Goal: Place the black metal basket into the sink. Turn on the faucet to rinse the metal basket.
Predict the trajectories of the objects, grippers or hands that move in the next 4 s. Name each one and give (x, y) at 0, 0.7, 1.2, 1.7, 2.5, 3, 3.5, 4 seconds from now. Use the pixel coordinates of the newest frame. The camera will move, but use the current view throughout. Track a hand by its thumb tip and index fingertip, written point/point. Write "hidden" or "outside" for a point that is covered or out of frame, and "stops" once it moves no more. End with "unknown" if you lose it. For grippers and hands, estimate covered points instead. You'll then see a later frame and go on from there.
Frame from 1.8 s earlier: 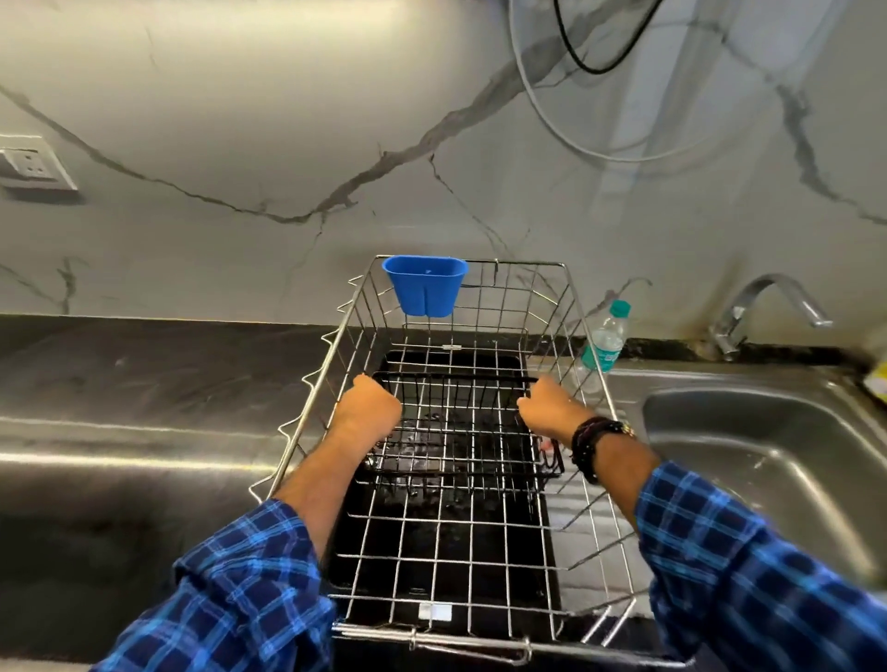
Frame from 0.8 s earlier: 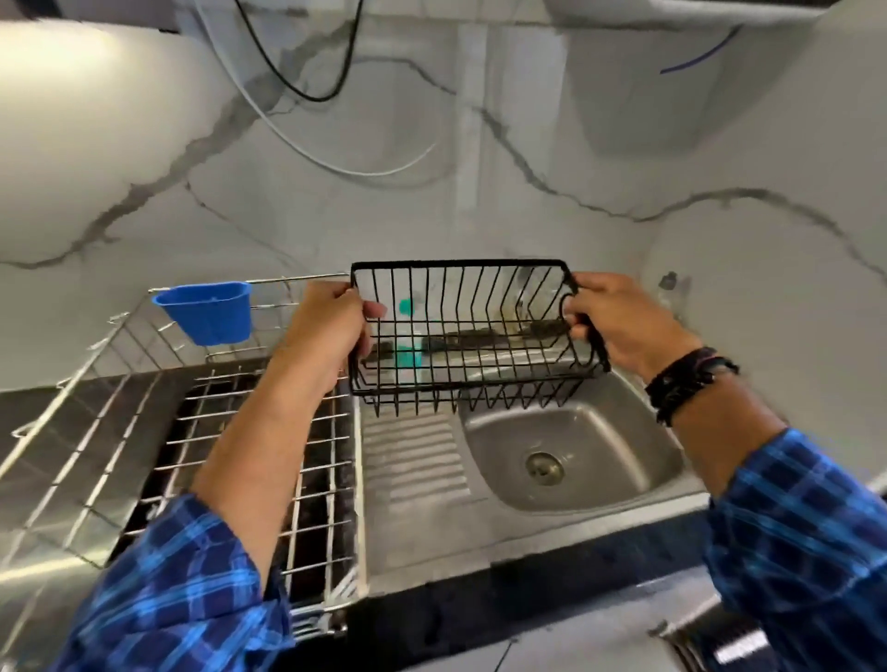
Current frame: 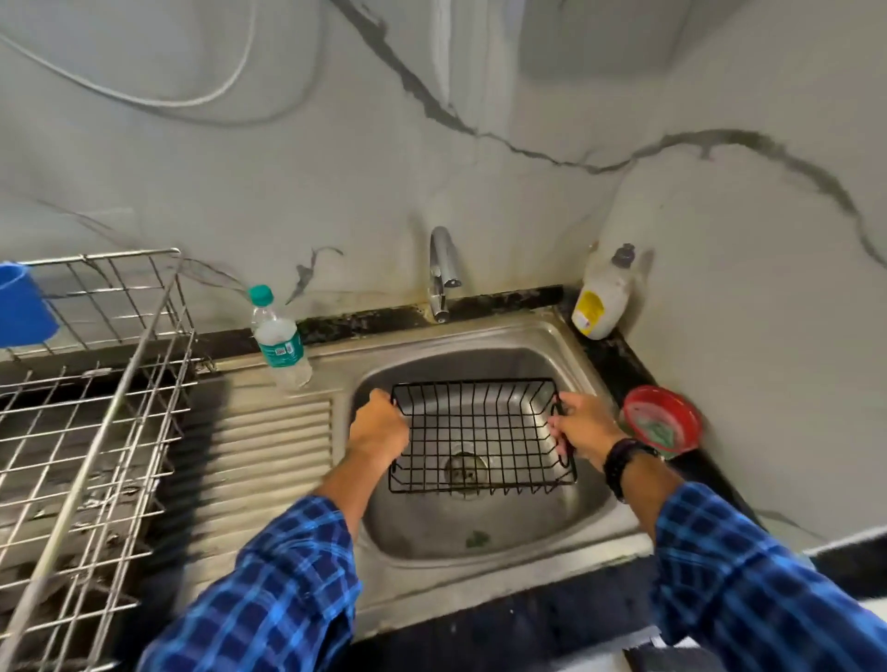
black wire basket: (480, 435) (467, 442) (472, 424) (472, 424) (468, 435) (467, 420) (488, 388) (502, 350)
left hand: (389, 424)/(390, 408) (393, 445)/(395, 434) (429, 309)/(413, 295) (427, 304)/(424, 307) (411, 465)/(396, 464) (411, 457)/(411, 451) (413, 411)/(422, 414) (423, 371)/(441, 380)
right hand: (565, 427)/(551, 411) (528, 429)/(519, 419) (529, 454)/(526, 446) (523, 473)/(515, 469) (537, 451)/(530, 443) (581, 503)/(571, 483) (564, 490)/(554, 473) (567, 491)/(554, 463)

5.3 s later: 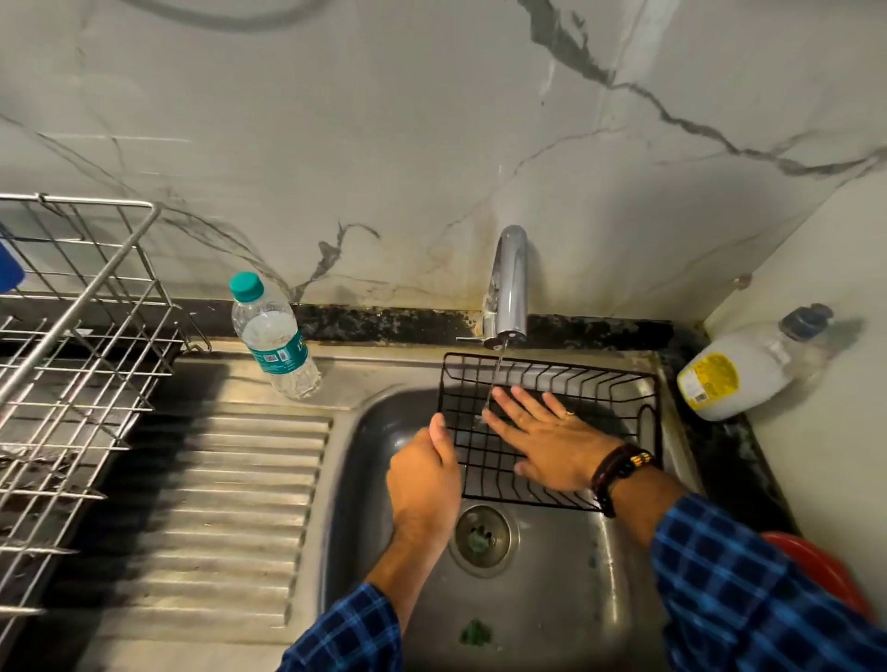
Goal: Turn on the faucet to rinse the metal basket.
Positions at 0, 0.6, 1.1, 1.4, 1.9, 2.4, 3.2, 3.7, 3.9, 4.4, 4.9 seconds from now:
black wire basket: (549, 430) (502, 439) (498, 423) (480, 413) (496, 405) (523, 423) (494, 460) (459, 450) (464, 438) (513, 447) (502, 443)
left hand: (432, 417)/(445, 463) (385, 432)/(403, 462) (380, 417)/(396, 422) (373, 424)/(386, 406) (379, 412)/(400, 393) (413, 407)/(428, 422) (393, 450)/(421, 473) (356, 458)/(378, 461) (356, 439)/(382, 438) (401, 434)/(422, 437) (381, 449)/(399, 425)
right hand: (521, 460)/(486, 409) (477, 392)/(467, 419) (443, 424)/(438, 441) (460, 432)/(499, 434) (549, 468)/(515, 419) (479, 428)/(458, 418) (540, 411)/(555, 407) (512, 396)/(502, 404) (496, 447)/(495, 465) (419, 426)/(414, 442) (647, 375)/(646, 383)

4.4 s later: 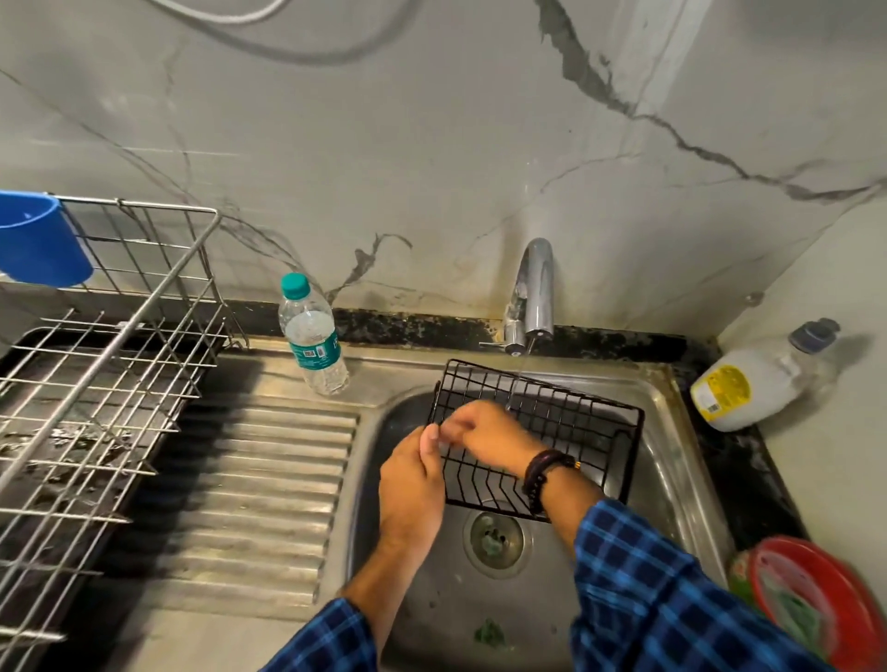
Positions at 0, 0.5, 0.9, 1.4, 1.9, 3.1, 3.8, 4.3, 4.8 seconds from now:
black wire basket: (538, 436) (523, 435) (521, 450) (554, 423) (528, 424) (475, 418) (473, 432) (514, 441) (538, 437)
left hand: (431, 426)/(447, 432) (411, 439)/(425, 420) (378, 416)/(435, 436) (460, 389)/(474, 402) (432, 418)/(453, 429) (377, 457)/(416, 463) (404, 458)/(444, 475) (417, 397)/(427, 403) (504, 370)/(527, 395)
right hand: (444, 423)/(439, 438) (662, 378)/(661, 387) (616, 444)/(619, 421) (615, 400)/(620, 402) (491, 400)/(503, 353) (512, 370)/(541, 310) (546, 393)/(553, 348) (598, 450)/(576, 461) (549, 352)/(542, 325)

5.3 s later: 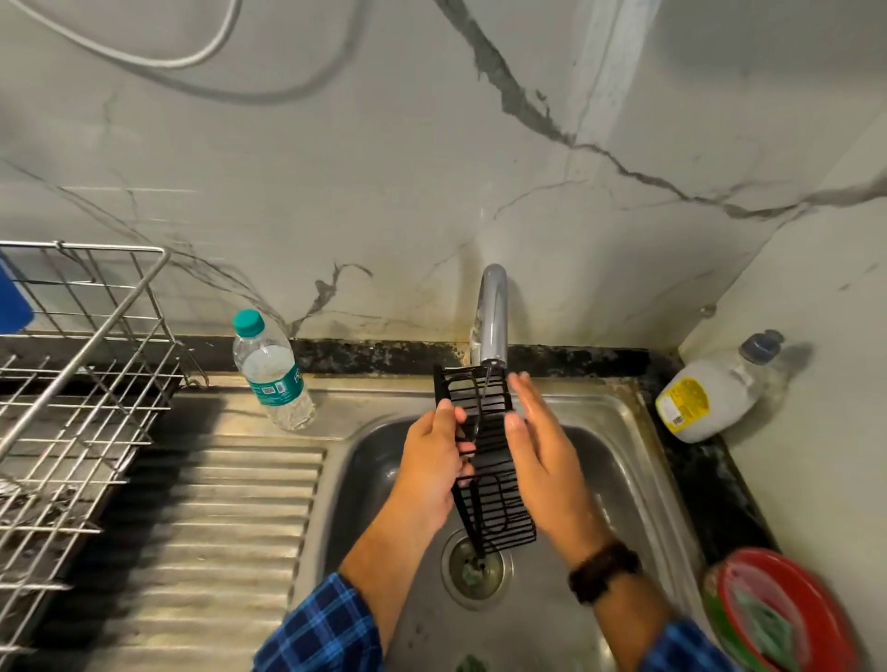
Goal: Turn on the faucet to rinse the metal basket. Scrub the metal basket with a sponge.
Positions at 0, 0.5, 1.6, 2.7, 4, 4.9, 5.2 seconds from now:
black wire basket: (486, 460) (503, 458) (483, 521) (498, 556) (525, 543) (534, 528) (537, 532)
green scrub sponge: (765, 625) (765, 625) (765, 625) hidden (516, 534) (423, 541) (415, 524)
left hand: (447, 400)/(469, 420) (463, 397)/(489, 419) (390, 551)/(400, 543) (380, 629)/(383, 585) (403, 609)/(409, 574) (419, 585)/(419, 561) (416, 589)/(418, 555)
right hand: (508, 415)/(510, 373) (449, 523)/(553, 444) (527, 581)/(521, 588) (746, 588)/(748, 581) (515, 538)/(527, 505) (424, 536)/(412, 535) (436, 516)/(426, 507)

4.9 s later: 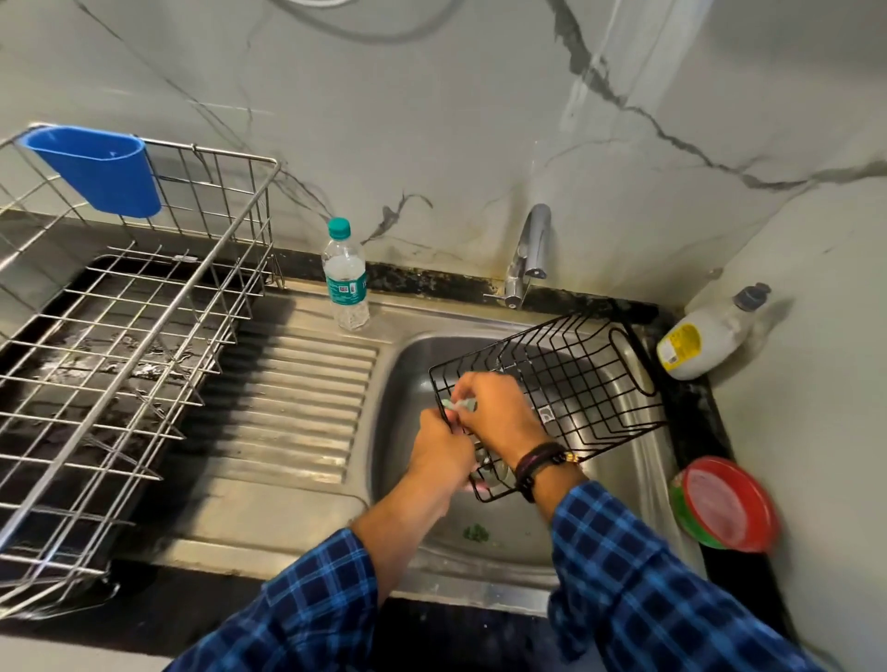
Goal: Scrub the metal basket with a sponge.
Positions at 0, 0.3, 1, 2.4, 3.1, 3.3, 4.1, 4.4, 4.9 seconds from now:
black wire basket: (549, 402) (551, 405) (532, 370) (519, 376) (500, 390) (497, 408) (526, 411) (528, 398) (537, 377)
green scrub sponge: (463, 405) (458, 392) (480, 443) hidden (512, 396) (541, 378) (535, 349) (462, 392) (509, 331)
left hand: (458, 432)/(459, 418) (456, 435)/(458, 415) (444, 425)/(446, 392) (424, 386)/(423, 360) (419, 434)/(411, 390) (417, 448)/(420, 412) (444, 473)/(444, 443) (447, 467)/(446, 441) (471, 464)/(472, 443)
right hand: (463, 404)/(455, 401) (474, 389)/(466, 384) (486, 436)/(481, 426) (567, 406)/(561, 399) (524, 397)/(518, 393) (542, 375)/(540, 374) (538, 351)/(535, 344) (476, 386)/(467, 383) (502, 334)/(506, 325)

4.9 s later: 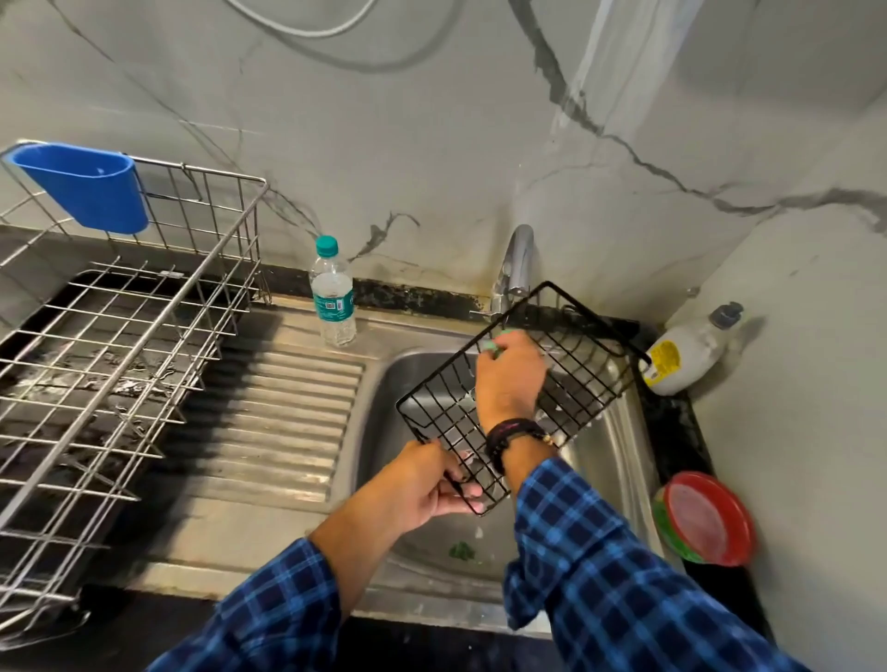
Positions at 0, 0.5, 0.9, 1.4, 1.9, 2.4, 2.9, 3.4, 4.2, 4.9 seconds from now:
black wire basket: (520, 394) (524, 388) (503, 399) (513, 409) (478, 406) (485, 421) (482, 418) (494, 415) (502, 413) (509, 392)
green scrub sponge: (492, 348) (428, 408) (434, 413) (530, 330) (523, 366) (517, 401) (510, 437) (537, 422) (488, 397) (433, 414)
left hand: (455, 480)/(456, 459) (454, 471)/(474, 468) (448, 493)/(447, 462) (448, 503)/(440, 470) (396, 453)/(397, 416) (400, 457)/(405, 439) (407, 458)/(401, 423) (419, 459)/(420, 412) (424, 448)/(427, 415) (426, 438)/(423, 421)
right hand: (486, 350)/(490, 342) (432, 410)/(424, 412) (444, 408)/(443, 408) (529, 337)/(527, 333) (561, 413)/(553, 405) (543, 418)/(532, 398) (523, 434)/(521, 432) (547, 413)/(547, 406) (484, 399)/(484, 397) (431, 422)/(425, 418)

